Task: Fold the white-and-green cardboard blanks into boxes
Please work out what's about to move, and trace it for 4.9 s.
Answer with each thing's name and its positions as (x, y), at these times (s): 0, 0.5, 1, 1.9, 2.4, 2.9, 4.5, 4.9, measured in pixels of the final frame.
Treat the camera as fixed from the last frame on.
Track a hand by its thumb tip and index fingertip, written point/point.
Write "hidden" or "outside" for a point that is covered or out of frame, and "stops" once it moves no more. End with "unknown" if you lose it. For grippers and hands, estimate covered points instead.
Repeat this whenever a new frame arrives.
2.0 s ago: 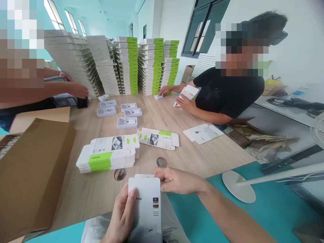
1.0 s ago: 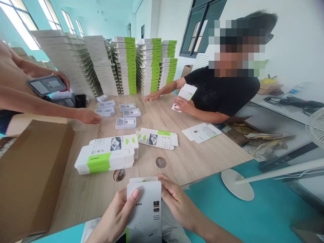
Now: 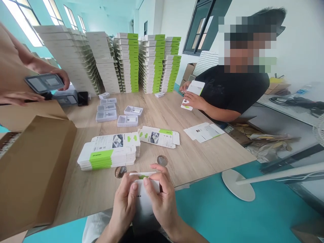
white-and-green cardboard box: (144, 198) (134, 174) (138, 170) (137, 166) (134, 166) (184, 91) stops
white-and-green cardboard box: (158, 137) (158, 137) (158, 137) (158, 137) (158, 137) (158, 137) (151, 193) (150, 192)
left hand: (136, 180)/(141, 180) (125, 160)/(121, 165) (126, 159)/(125, 153) (134, 154)/(137, 155) (117, 143)/(127, 144) (137, 164)/(139, 161) (146, 209)/(157, 180) (149, 209)/(162, 179)
right hand: (148, 177)/(147, 183) (154, 165)/(148, 164) (161, 160)/(162, 154) (159, 155)/(154, 145) (150, 165)/(149, 161) (154, 128)/(156, 125) (150, 167)/(154, 169) (149, 182)/(158, 177)

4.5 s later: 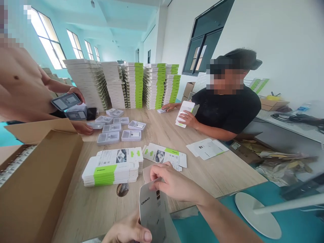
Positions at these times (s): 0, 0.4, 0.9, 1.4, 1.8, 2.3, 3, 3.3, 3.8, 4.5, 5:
white-and-green cardboard box: (153, 213) (153, 211) (144, 199) (149, 187) (148, 202) (153, 211) (154, 215) (155, 221) (158, 226) (162, 230) (156, 225)
left hand: (148, 231)/(160, 200) (152, 232)/(165, 199) (145, 186)/(147, 186) (144, 187)/(140, 180) (142, 196)/(140, 182) (144, 198)/(149, 191) (142, 215)/(139, 203) (148, 226)/(152, 206) (149, 229)/(160, 211) (157, 227)/(162, 213) (141, 218)/(141, 200)
right hand: (153, 185)/(157, 186) (152, 201)/(161, 195) (152, 184)/(144, 180) (154, 175)/(151, 167) (155, 188)/(153, 184) (159, 180)/(156, 169) (162, 203)/(150, 187) (168, 200)/(149, 190) (171, 198)/(148, 191) (163, 204)/(165, 204) (164, 204)/(169, 199)

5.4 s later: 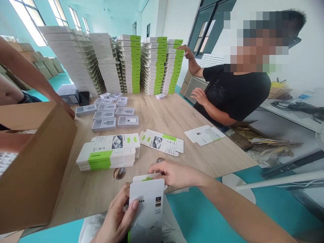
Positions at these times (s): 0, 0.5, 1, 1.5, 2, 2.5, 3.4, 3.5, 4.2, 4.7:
white-and-green cardboard box: (146, 209) (145, 206) (149, 208) (139, 202) (140, 203) (141, 197) (138, 168) (141, 167) (142, 166) (144, 162)
left hand: (135, 197)/(140, 192) (137, 194)/(143, 190) (147, 201)/(146, 209) (131, 185)/(136, 190) (130, 185)/(129, 172) (134, 184)/(135, 177) (124, 160)/(124, 156) (126, 160)/(128, 156) (132, 159)/(138, 159) (124, 154)/(140, 153)
right hand: (151, 183)/(152, 187) (159, 179)/(151, 176) (150, 192)/(143, 183) (151, 180)/(147, 193) (144, 182)/(141, 172) (150, 171)/(149, 177) (151, 161)/(144, 163) (152, 159)/(147, 162) (152, 157)/(146, 161) (159, 156)/(150, 157)

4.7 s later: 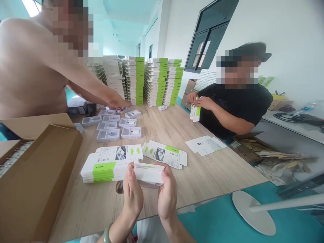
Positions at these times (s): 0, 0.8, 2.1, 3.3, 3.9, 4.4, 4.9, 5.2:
white-and-green cardboard box: (148, 175) (150, 164) (161, 129) stops
white-and-green cardboard box: (164, 154) (164, 154) (164, 154) (153, 224) (145, 200) (148, 190) (151, 201) (150, 209)
left hand: (129, 166)/(144, 165) (141, 169)/(140, 168) (150, 189)/(151, 192) (154, 233)/(162, 207) (146, 195)/(148, 186) (145, 183)/(143, 181) (140, 192)/(135, 175) (139, 200)/(142, 189)
right hand: (162, 169)/(153, 169) (157, 163)/(155, 160) (188, 146)/(176, 142) (156, 207)/(164, 203) (159, 173)/(159, 161) (153, 181)/(147, 175) (156, 188)/(155, 173) (154, 190)/(150, 199)

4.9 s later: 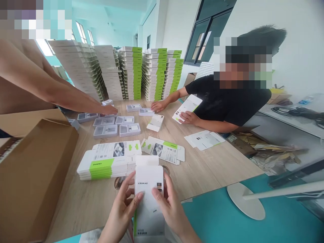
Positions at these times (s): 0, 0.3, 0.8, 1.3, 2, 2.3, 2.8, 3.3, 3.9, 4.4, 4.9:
white-and-green cardboard box: (149, 198) (149, 205) (153, 207) (156, 216) (157, 228) (158, 230) (156, 229) (151, 228) (149, 224) (152, 222) (150, 219)
left hand: (138, 189)/(133, 171) (138, 197)/(141, 185) (140, 200)/(138, 192) (145, 209)/(151, 195) (146, 222)/(150, 216) (145, 223)/(150, 198) (144, 216)/(154, 211) (144, 212)/(149, 220) (143, 209)/(150, 205) (142, 198)/(149, 198) (143, 195)/(145, 188)
right hand: (155, 184)/(154, 169) (153, 187)/(149, 195) (167, 190)/(163, 191) (162, 178)/(156, 161) (176, 210)/(151, 207) (154, 197)/(162, 200) (149, 205)/(161, 205) (163, 208)/(148, 203) (165, 191)/(159, 196) (162, 187)/(168, 208) (159, 188)/(156, 188)

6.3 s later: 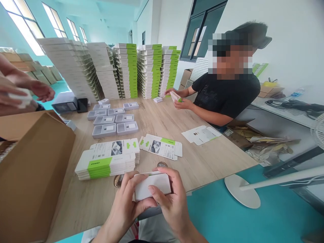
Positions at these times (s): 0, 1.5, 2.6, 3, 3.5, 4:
white-and-green cardboard box: (151, 188) (152, 191) (148, 187) (150, 183) (147, 176) (149, 175)
left hand: (151, 203)/(146, 176) (154, 203)/(147, 178) (150, 196)/(137, 186) (137, 189)/(140, 177) (131, 168)/(135, 166) (139, 168)/(143, 167)
right hand: (150, 183)/(156, 172) (153, 189)/(149, 178) (166, 178)/(161, 184) (166, 170)/(168, 176) (160, 165)/(161, 165) (157, 165)/(155, 156)

